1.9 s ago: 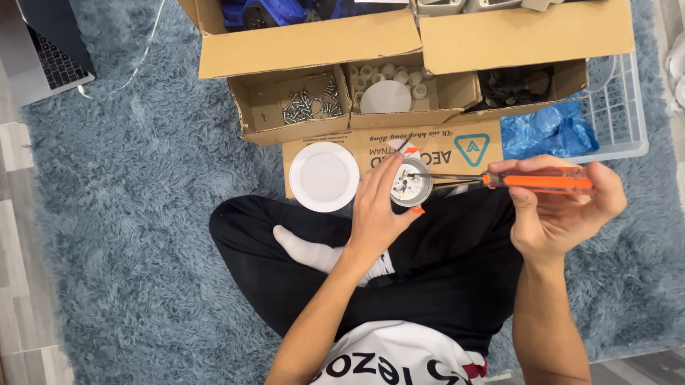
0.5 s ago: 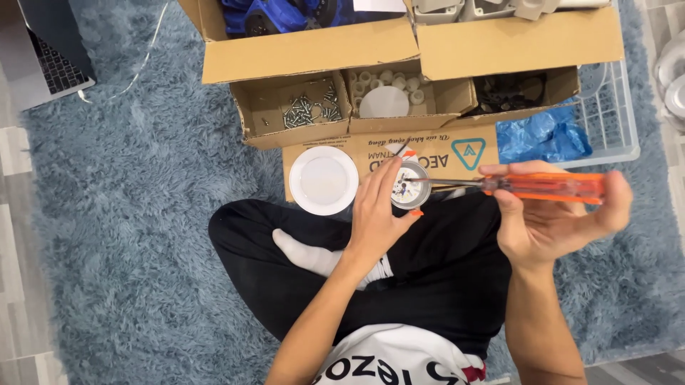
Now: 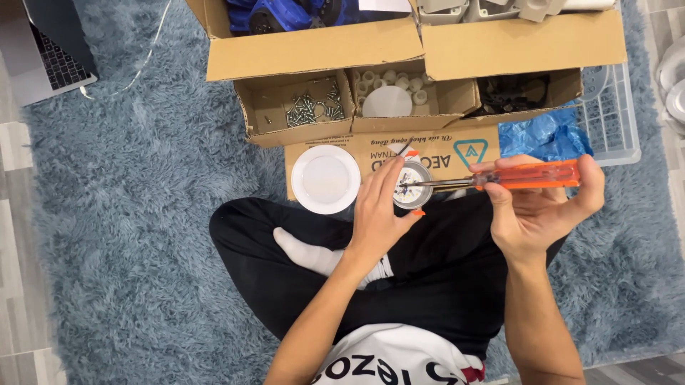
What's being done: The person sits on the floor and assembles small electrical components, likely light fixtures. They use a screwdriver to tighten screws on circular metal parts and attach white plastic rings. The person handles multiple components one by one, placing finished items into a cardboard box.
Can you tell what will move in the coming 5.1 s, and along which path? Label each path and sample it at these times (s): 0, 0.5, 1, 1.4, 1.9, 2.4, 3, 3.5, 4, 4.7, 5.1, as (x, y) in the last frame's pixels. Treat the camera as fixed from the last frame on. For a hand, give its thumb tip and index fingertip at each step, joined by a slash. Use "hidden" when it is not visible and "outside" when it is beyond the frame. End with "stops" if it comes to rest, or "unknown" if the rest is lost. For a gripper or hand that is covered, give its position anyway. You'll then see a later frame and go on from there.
orange-handled screwdriver: (492, 180) (497, 162) (471, 185) (460, 188) (487, 198) (502, 193) (493, 185) (546, 190) (497, 255) (410, 275) (415, 265)
round metal light housing with orange clips: (410, 185) (410, 186) (409, 185) (410, 185) (410, 186) (410, 185) (411, 185) (409, 187) (404, 283) (373, 265) (374, 261)
left hand: (418, 209)/(401, 160) (421, 210)/(401, 161) (420, 210)/(401, 162) (422, 207)/(401, 162) (420, 211)/(402, 163) (420, 211)/(402, 162) (420, 212)/(402, 162) (416, 212)/(402, 164) (405, 303)/(417, 260) (360, 268)/(357, 249) (361, 271)/(340, 251)
right hand: (492, 183)/(577, 163) (505, 151)/(593, 129) (476, 194)/(528, 185) (450, 200)/(509, 170) (527, 201)/(494, 188) (494, 203)/(587, 190) (481, 195)/(574, 183) (563, 194)/(675, 181) (461, 262)/(468, 228) (389, 283)/(393, 254) (388, 273)/(400, 253)

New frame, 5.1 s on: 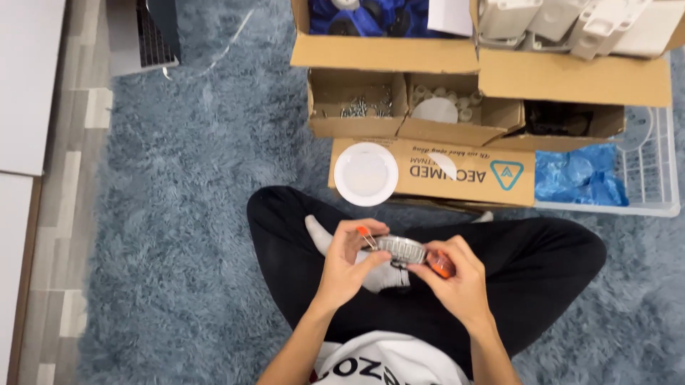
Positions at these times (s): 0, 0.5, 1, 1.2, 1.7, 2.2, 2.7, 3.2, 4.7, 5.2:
orange-handled screwdriver: (438, 263) (438, 257) (434, 251) (437, 260) (528, 291) (544, 318) (495, 303) (490, 305) (488, 297) (479, 296)
round metal light housing with orange clips: (400, 250) (397, 242) (397, 234) (394, 247) (375, 230) (361, 221) (369, 224) (368, 224) (358, 220) (362, 221)
left hand: (388, 254)/(372, 232) (388, 250)/(371, 234) (395, 243)/(367, 246) (383, 253)/(362, 244) (366, 232)/(348, 237) (357, 229)/(335, 232) (365, 235)/(342, 237) (366, 236)/(340, 242) stops
right hand: (410, 266)/(425, 249) (410, 258)/(419, 238) (412, 244)/(428, 247) (406, 263)/(414, 242) (556, 314)/(541, 281) (615, 348)/(630, 341) (549, 337)/(530, 307) (519, 334)/(530, 303) (529, 327)/(567, 305) (515, 327)/(552, 310)

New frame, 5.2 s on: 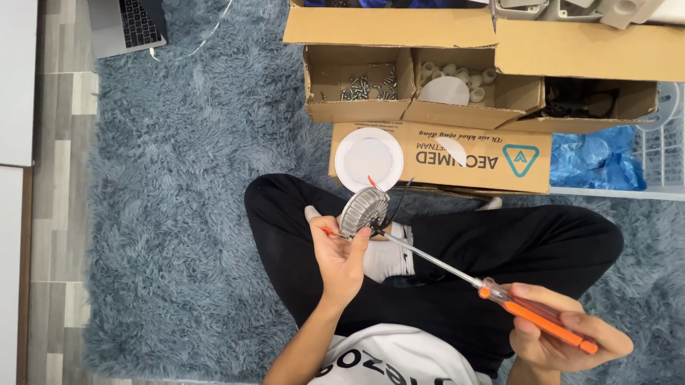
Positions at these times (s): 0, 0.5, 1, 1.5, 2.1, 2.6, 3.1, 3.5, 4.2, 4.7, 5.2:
orange-handled screwdriver: (490, 291) (496, 295) (497, 295) (510, 285) (504, 278) (500, 282) (506, 296) (585, 283) (427, 233) (415, 243) (415, 219)
round metal light housing with orange clips: (365, 213) (365, 213) (372, 211) (385, 215) (373, 210) (373, 210) (377, 209) (370, 166) outside outside outside
left hand: (365, 229)/(339, 236) (365, 230)/(339, 236) (372, 227)/(346, 232) (386, 235)/(360, 236) (370, 227)/(348, 232) (372, 224)/(349, 229) (374, 224)/(353, 227) (375, 193)/(346, 179) outside (406, 149)/(408, 129) (386, 179)/(378, 143)
right hand: (529, 324)/(568, 306) (535, 326)/(578, 314) (521, 324)/(579, 337) (533, 304)/(600, 306) (550, 302)/(593, 303) (532, 308)/(578, 309) (523, 335)/(566, 312) (625, 303)/(654, 292) (444, 237)/(450, 231) (429, 255)/(421, 247) (428, 220)/(416, 215)

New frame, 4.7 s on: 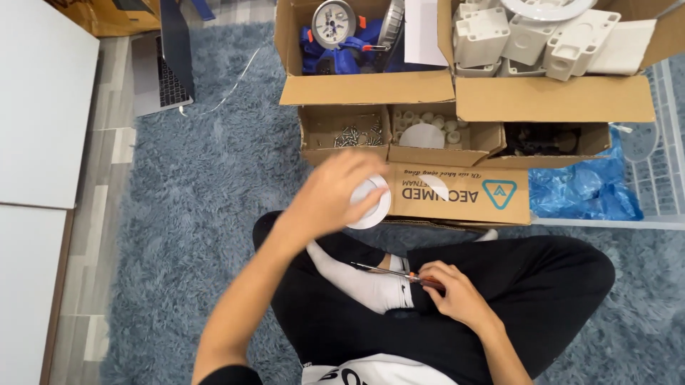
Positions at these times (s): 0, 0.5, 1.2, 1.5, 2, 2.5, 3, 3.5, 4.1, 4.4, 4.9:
orange-handled screwdriver: (408, 276) (410, 252) (414, 250) stops
white plastic trim ring: (364, 201) (361, 199) (430, 258) (435, 266) (445, 267) (448, 264) (430, 253) (418, 253) (528, 85) outside outside
frosted diffuser disc: (364, 201) (363, 199) (418, 251) (425, 191) (429, 136) (420, 139) stops
left hand: (384, 190)/(385, 173) (377, 216)/(368, 184) (403, 250)/(431, 244) (419, 199)/(426, 185) (425, 141)/(431, 121) (428, 266)/(444, 240) (406, 259)/(427, 271) (393, 259)/(393, 244) (353, 250)/(359, 251) stops
right hand: (427, 288)/(418, 280) (425, 254)/(413, 249) (460, 250)/(425, 233) (465, 258)/(431, 257) (475, 260)/(442, 260) (476, 260)/(448, 250) (454, 263)/(450, 243) (455, 265)/(450, 267) (584, 99)/(580, 102) outside (622, 27)/(642, 11)

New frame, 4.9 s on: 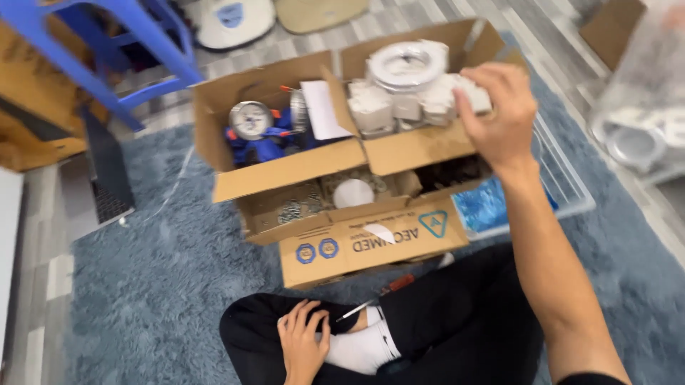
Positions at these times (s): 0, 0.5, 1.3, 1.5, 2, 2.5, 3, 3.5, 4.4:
round metal light housing with orange clips: hidden hidden hidden hidden (544, 186) (389, 339) (365, 354) (374, 325) (412, 298)
white light cover with frosted center: hidden hidden (433, 125) (451, 124) (541, 185) (371, 342) (354, 356) (358, 320) (313, 264)
left hand: (325, 320)/(327, 315) (329, 305)/(330, 306) (311, 315)/(312, 315) (314, 313)/(315, 313) (331, 307)/(332, 305) (400, 381)/(355, 301) outside/(340, 318) (364, 355)/(361, 280) (291, 289)/(342, 284)
right hand: (460, 86)/(466, 74) (544, 115)/(546, 110) (439, 129)/(446, 125) (458, 126)/(461, 126) (556, 206)/(572, 205) (390, 384)/(400, 383) (369, 380)/(361, 320) (377, 348)/(375, 304) (435, 277)/(404, 274)

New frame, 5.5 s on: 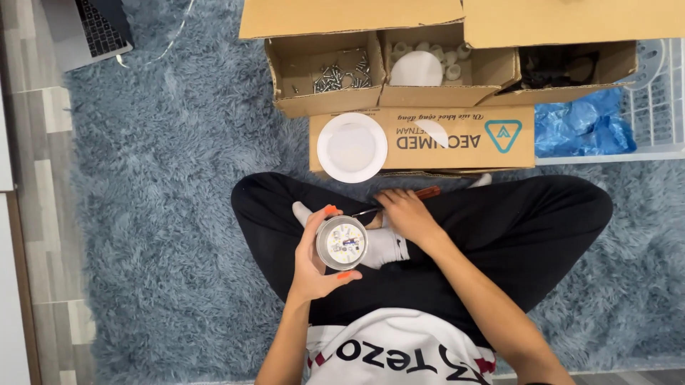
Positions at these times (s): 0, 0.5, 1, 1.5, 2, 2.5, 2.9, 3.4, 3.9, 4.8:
orange-handled screwdriver: (398, 202) (416, 201) (488, 264) (526, 303) (471, 299) (467, 296) (468, 288) (469, 289) (480, 292) (518, 293)
round metal light housing with orange clips: (342, 242) (341, 241) (352, 236) (364, 233) (371, 230) (372, 230) (374, 230) (374, 230) (380, 234) (382, 238)
left hand: (365, 276)/(328, 208) (361, 266)/(324, 208) (367, 255)/(341, 209) (374, 251)/(355, 207) (385, 248)/(361, 209) (383, 247)/(364, 210) (382, 245)/(369, 211) (384, 246)/(368, 210) (390, 250)/(373, 213) (391, 254)/(370, 212)
right hand: (385, 211)/(375, 198) (402, 204)/(393, 203) (495, 253)/(477, 253) (539, 318)/(479, 290) (446, 297)/(450, 293) (439, 300)/(447, 290) (461, 344)/(493, 283) (486, 322)/(517, 308) (509, 322)/(495, 317) (563, 327)/(584, 293)

